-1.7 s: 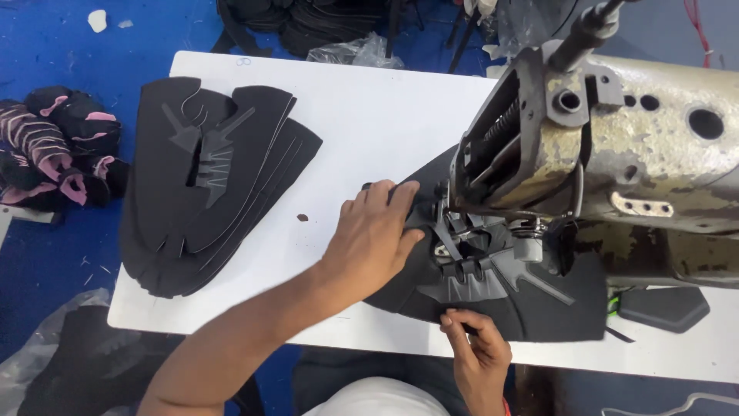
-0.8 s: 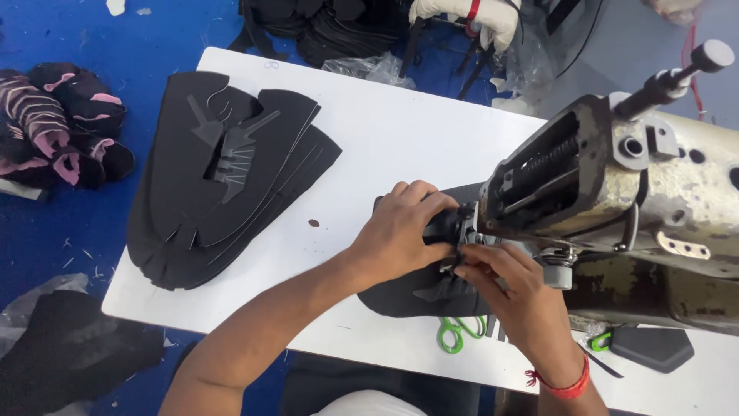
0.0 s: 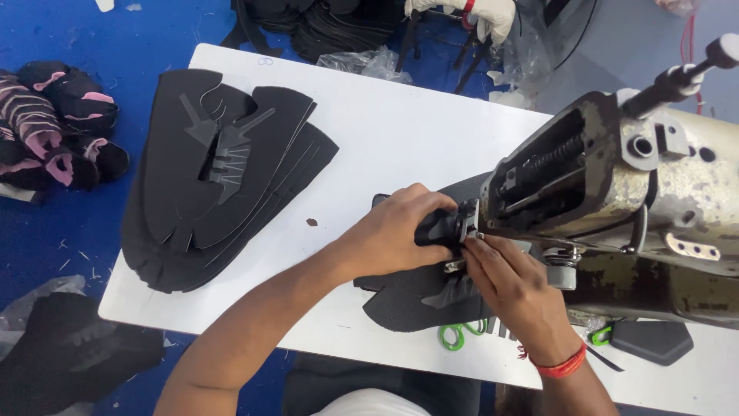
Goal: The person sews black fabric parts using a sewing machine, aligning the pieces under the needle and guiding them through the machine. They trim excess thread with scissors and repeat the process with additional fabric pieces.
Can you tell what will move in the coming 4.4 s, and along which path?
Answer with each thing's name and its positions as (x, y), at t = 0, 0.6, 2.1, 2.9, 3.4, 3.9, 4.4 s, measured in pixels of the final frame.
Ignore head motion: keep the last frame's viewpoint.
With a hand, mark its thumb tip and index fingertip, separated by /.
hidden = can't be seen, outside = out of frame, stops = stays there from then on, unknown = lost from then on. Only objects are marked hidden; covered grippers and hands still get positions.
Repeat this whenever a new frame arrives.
left hand: (444, 255)/(451, 208) (447, 245)/(441, 217) (442, 245)/(445, 209) (442, 247)/(444, 210) (447, 246)/(446, 211) (457, 245)/(442, 208) (456, 247)/(444, 209)
right hand: (468, 261)/(470, 238) (468, 252)/(474, 238) (480, 272)/(462, 244) (480, 278)/(465, 247) (467, 260)/(464, 244) (478, 270)/(464, 245) (475, 263)/(480, 241)

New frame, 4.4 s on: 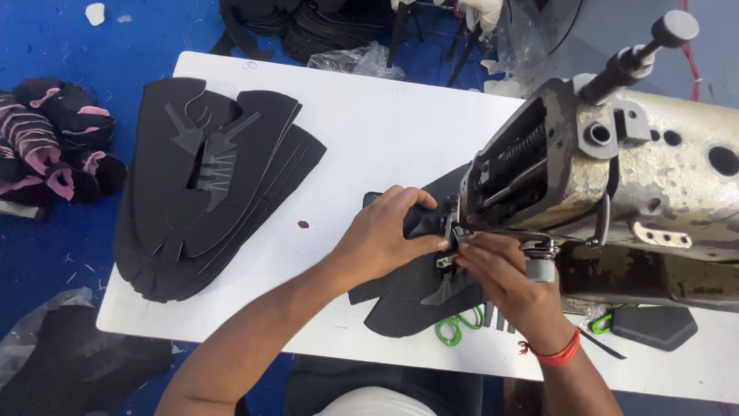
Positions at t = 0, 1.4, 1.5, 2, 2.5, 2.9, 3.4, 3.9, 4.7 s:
black shoe upper with grey trim: (439, 257) (435, 257) (434, 256) (436, 259) (439, 259) (438, 251) (436, 247) (437, 240) (455, 246)
left hand: (443, 247)/(430, 209) (435, 244)/(429, 209) (437, 244)/(430, 209) (437, 244)/(429, 210) (442, 248)/(430, 204) (436, 243)/(436, 199) (433, 241)/(440, 195) (431, 232)/(451, 190) (436, 241)/(432, 235)
right hand: (463, 262)/(465, 241) (468, 268)/(450, 246) (473, 272)/(455, 253) (479, 268)/(447, 247) (476, 253)/(463, 236) (479, 258)/(463, 239) (488, 257)/(462, 231) (479, 259)/(458, 230) (500, 289)/(521, 260)

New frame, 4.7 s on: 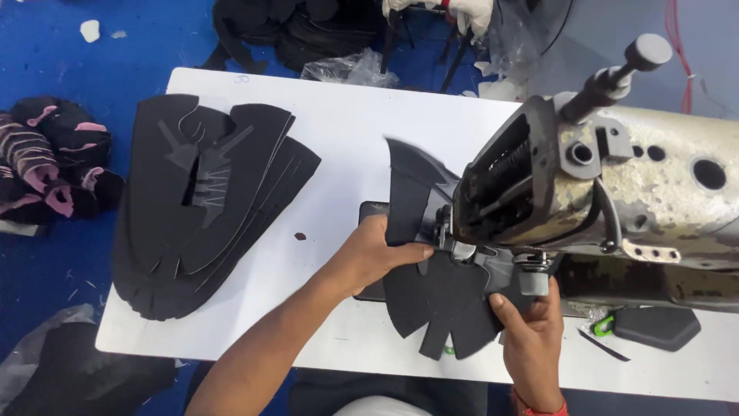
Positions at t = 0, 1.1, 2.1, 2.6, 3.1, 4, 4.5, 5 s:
black shoe upper with grey trim: (450, 257) (450, 253) (453, 244) (419, 228) (419, 229) (445, 233) (445, 234) (456, 229)
left hand: (430, 253)/(427, 246) (436, 262)/(426, 251) (420, 231)/(418, 221) (424, 258)/(419, 246) (436, 266)/(426, 269) (432, 257)/(402, 198) (444, 259)/(435, 218) (443, 254)/(446, 206)
right hand: (497, 299)/(518, 269) (471, 314)/(485, 284) (485, 295)/(490, 270) (529, 248)/(530, 233) (530, 243)/(541, 217) (494, 291)/(498, 278) (502, 294)/(505, 276) (491, 296)/(496, 272)

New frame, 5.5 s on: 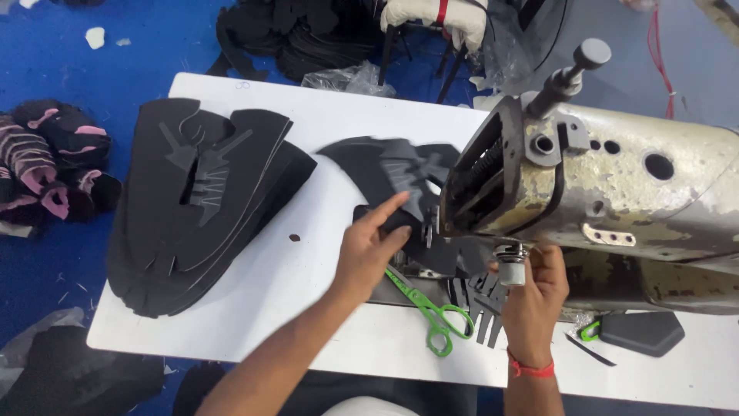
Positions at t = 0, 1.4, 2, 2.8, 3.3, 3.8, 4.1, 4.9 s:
black shoe upper with grey trim: (421, 196) (409, 207) stops
black shoe upper with grey markings: (194, 186) (194, 186) (199, 194) (195, 186) (272, 351) (447, 387) (439, 371) (429, 357)
grey pronged trim piece: hidden hidden hidden (430, 333) (516, 379) (462, 391) (447, 376) (429, 353)
left hand: (410, 234)/(407, 196) (382, 360)/(378, 357) (178, 202)/(144, 193) (183, 202)/(135, 196) (250, 379)/(250, 347) (449, 361)/(457, 307) (439, 345)/(437, 341) (414, 343)/(399, 341)
right hand: (515, 252)/(515, 248) (502, 283)/(524, 277) (549, 319)/(551, 306) (451, 342)/(448, 330) (521, 378)/(518, 370) (501, 406)/(503, 400) (476, 378)/(476, 365) (477, 346)/(471, 333)

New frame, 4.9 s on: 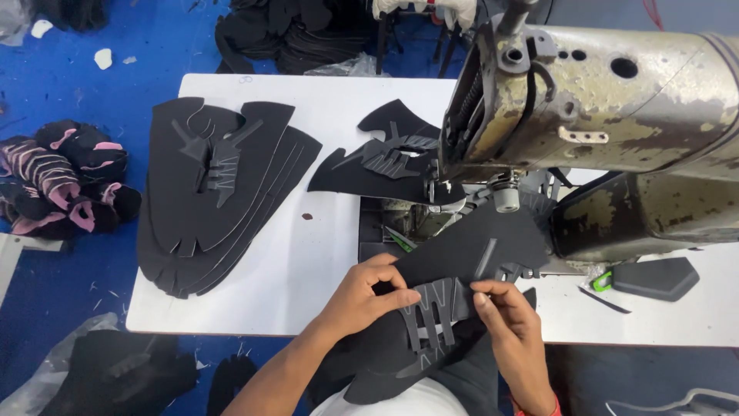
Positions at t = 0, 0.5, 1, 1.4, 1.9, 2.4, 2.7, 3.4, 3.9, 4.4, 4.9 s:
left hand: (416, 298)/(402, 299) (413, 298)/(396, 299) (413, 294)/(393, 296) (412, 291)/(392, 294) (420, 287)/(397, 236) (431, 302)/(425, 271) (429, 293)/(421, 270) (430, 291)/(422, 264) (432, 288)/(424, 269) (431, 289)/(419, 273) (430, 287)/(417, 270)
right hand: (479, 299)/(474, 289) (472, 297)/(464, 284) (469, 296)/(462, 284) (447, 309)/(458, 280) (447, 311)/(464, 280) (448, 320)/(466, 290) (465, 302)/(464, 281) (450, 311)/(460, 280) (448, 313)/(463, 281) (448, 312)/(464, 280) (448, 312)/(466, 274)

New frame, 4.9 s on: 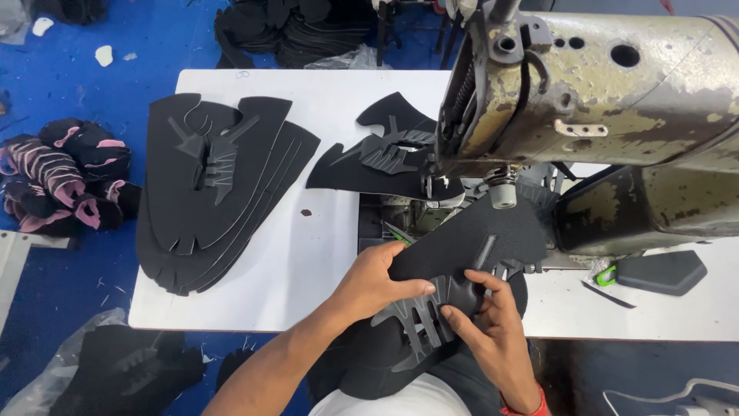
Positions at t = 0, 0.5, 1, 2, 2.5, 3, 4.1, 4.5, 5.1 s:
black shoe upper with grey markings: (427, 303) (412, 282) (397, 269) (394, 236) (396, 222) (399, 224) (394, 214) stops
grey pronged trim piece: (424, 307) (405, 288) (388, 270) (399, 222) (399, 210) (403, 209) (403, 201) stops
left hand: (430, 289)/(417, 272) (419, 265)/(408, 251) (406, 246)/(407, 231) (412, 203)/(412, 191) (410, 186)/(413, 174) (414, 187)/(409, 163) (412, 215)/(403, 164) (410, 215)/(402, 166) (403, 209)/(402, 165)
right hand: (449, 315)/(467, 275) (434, 298)/(445, 277) (418, 282)/(433, 266) (430, 233)/(430, 213) (433, 206)/(444, 190) (438, 211)/(450, 200) (431, 215)/(427, 202) (439, 230)/(421, 199) (432, 222)/(423, 197)

